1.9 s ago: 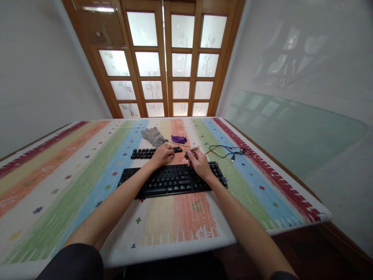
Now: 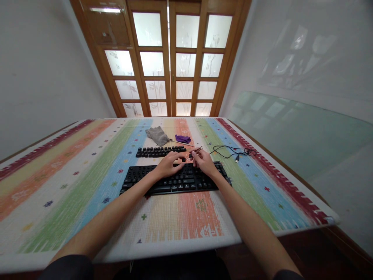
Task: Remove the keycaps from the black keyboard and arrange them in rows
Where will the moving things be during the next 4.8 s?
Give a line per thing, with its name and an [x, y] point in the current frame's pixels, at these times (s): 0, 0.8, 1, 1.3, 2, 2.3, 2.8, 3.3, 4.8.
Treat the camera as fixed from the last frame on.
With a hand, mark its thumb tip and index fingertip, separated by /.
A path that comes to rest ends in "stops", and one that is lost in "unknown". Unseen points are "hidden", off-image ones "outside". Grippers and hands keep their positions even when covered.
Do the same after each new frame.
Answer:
black keycap: [183, 159] [181, 158] [180, 157] [180, 156] [180, 154] [180, 152] [179, 153] hidden hidden
left hand: [182, 164]/[185, 160] [181, 160]/[180, 160] [180, 158]/[180, 161] [180, 157]/[180, 159] [180, 155]/[180, 156] [180, 154]/[180, 155] [180, 155]/[181, 155] [182, 164]/[183, 166] [183, 164]/[184, 167]
right hand: [192, 152]/[190, 153] [194, 148]/[194, 152] [195, 148]/[194, 152] [195, 149]/[194, 152] [194, 149]/[193, 153] [193, 150]/[193, 155] [194, 152]/[194, 157] [192, 159]/[194, 162] [188, 162]/[193, 168]

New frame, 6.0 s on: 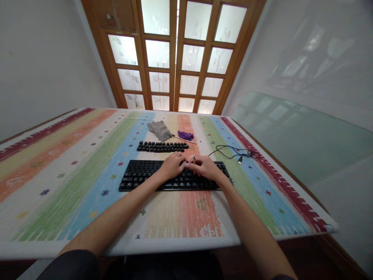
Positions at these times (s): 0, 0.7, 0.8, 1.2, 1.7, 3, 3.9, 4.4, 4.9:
wire keycap puller: [194, 160] [198, 149] [202, 148] [201, 150] [201, 151] [201, 147] [208, 149] [211, 148] [212, 148]
black keycap: hidden hidden hidden [195, 160] [195, 161] [190, 153] [190, 150] [188, 156] [185, 156]
left hand: [185, 162]/[185, 165] [185, 162]/[185, 165] [185, 162]/[185, 165] [187, 165]/[190, 161] [187, 163]/[186, 161] [188, 156]/[193, 154] [189, 149]/[190, 148] [187, 156]/[189, 156] [185, 157]/[185, 158]
right hand: [185, 166]/[190, 169] [191, 153]/[194, 159] [195, 150]/[197, 156] [194, 152]/[195, 155] [194, 151]/[195, 156] [197, 150]/[195, 151] [201, 145]/[201, 147] [208, 145]/[207, 147] [209, 144]/[208, 146]

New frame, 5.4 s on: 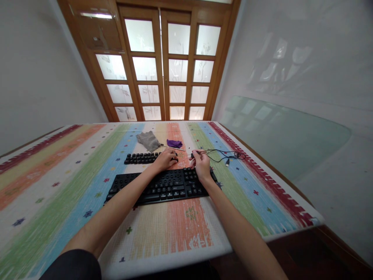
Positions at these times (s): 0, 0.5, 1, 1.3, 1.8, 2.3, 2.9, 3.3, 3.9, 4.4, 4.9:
wire keycap puller: [197, 154] [197, 154] [196, 154] [196, 154] [196, 154] [196, 154] [196, 153] [194, 155] [163, 165] [122, 174] [119, 174]
left hand: [176, 162]/[177, 162] [177, 159]/[177, 160] [174, 160]/[174, 158] [173, 160]/[172, 159] [176, 159]/[177, 159] [176, 158]/[178, 157] [176, 160]/[179, 157] [164, 162]/[166, 158] [117, 172]/[125, 170] [108, 171]/[120, 178] [113, 174]/[120, 184]
right hand: [194, 151]/[194, 152] [193, 151]/[194, 152] [193, 151]/[193, 153] [192, 151]/[193, 153] [192, 151]/[192, 153] [192, 151]/[193, 153] [191, 151]/[192, 153] [189, 153]/[190, 154] [157, 169]/[159, 169] [113, 179]/[119, 184] [106, 179]/[115, 183]

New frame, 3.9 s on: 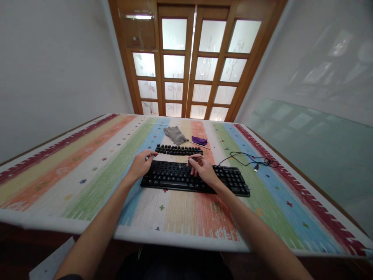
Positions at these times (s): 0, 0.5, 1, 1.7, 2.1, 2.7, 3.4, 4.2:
wire keycap puller: [194, 157] [159, 159] [156, 158] [161, 159] [150, 169] stops
left hand: [152, 157]/[158, 157] [147, 154]/[153, 163] [150, 158]/[153, 167] [148, 170]/[148, 172] [147, 174]/[147, 173] stops
right hand: [189, 160]/[189, 160] [152, 162]/[154, 167] [147, 161]/[152, 165] [158, 160]/[158, 165] [151, 175]/[152, 174] stops

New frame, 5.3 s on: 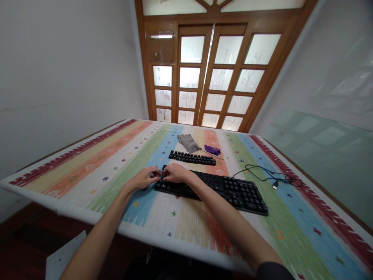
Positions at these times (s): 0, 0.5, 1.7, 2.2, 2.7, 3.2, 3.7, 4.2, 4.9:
wire keycap puller: [163, 172] [163, 175] [179, 153] [184, 150] [180, 156] [174, 161] [172, 164] [174, 159] [181, 151]
left hand: [160, 179]/[160, 178] [160, 178]/[160, 179] [167, 162]/[166, 161] [169, 162]/[168, 158] [169, 161]/[169, 159] [169, 161]/[169, 159] [168, 160]/[168, 159] [166, 157]/[167, 159] [175, 159]/[176, 159]
right hand: [164, 180]/[165, 179] [163, 179]/[165, 177] [179, 155]/[177, 154] [184, 153]/[180, 158] [178, 160]/[177, 164] [173, 166]/[172, 167] [170, 170]/[170, 172] [170, 163]/[171, 163] [180, 152]/[183, 151]

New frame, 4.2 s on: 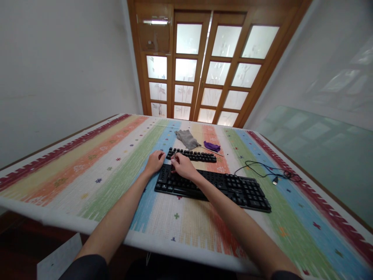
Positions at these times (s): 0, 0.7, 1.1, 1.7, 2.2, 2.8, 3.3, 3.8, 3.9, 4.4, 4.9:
wire keycap puller: [174, 157] [182, 149] [183, 150] [183, 151] [182, 152] [188, 147] [189, 145] [188, 146] [188, 146] [176, 157] [180, 163]
left hand: [165, 155]/[166, 157] [175, 157]/[175, 157] [176, 164]/[175, 159] [176, 163]/[175, 160] [178, 165]/[177, 161] [173, 159]/[176, 156] [173, 162]/[176, 162] [173, 160]/[174, 160] [173, 159]/[174, 159] [171, 161]/[172, 163] [173, 164]/[173, 167]
right hand: [170, 161]/[170, 161] [182, 150]/[184, 149] [184, 151]/[184, 151] [183, 155]/[181, 154] [182, 155]/[181, 156] [186, 149]/[188, 151] [187, 148]/[188, 149] [185, 148]/[186, 149] [185, 148]/[186, 150] [174, 164]/[176, 165] [175, 168]/[178, 167]

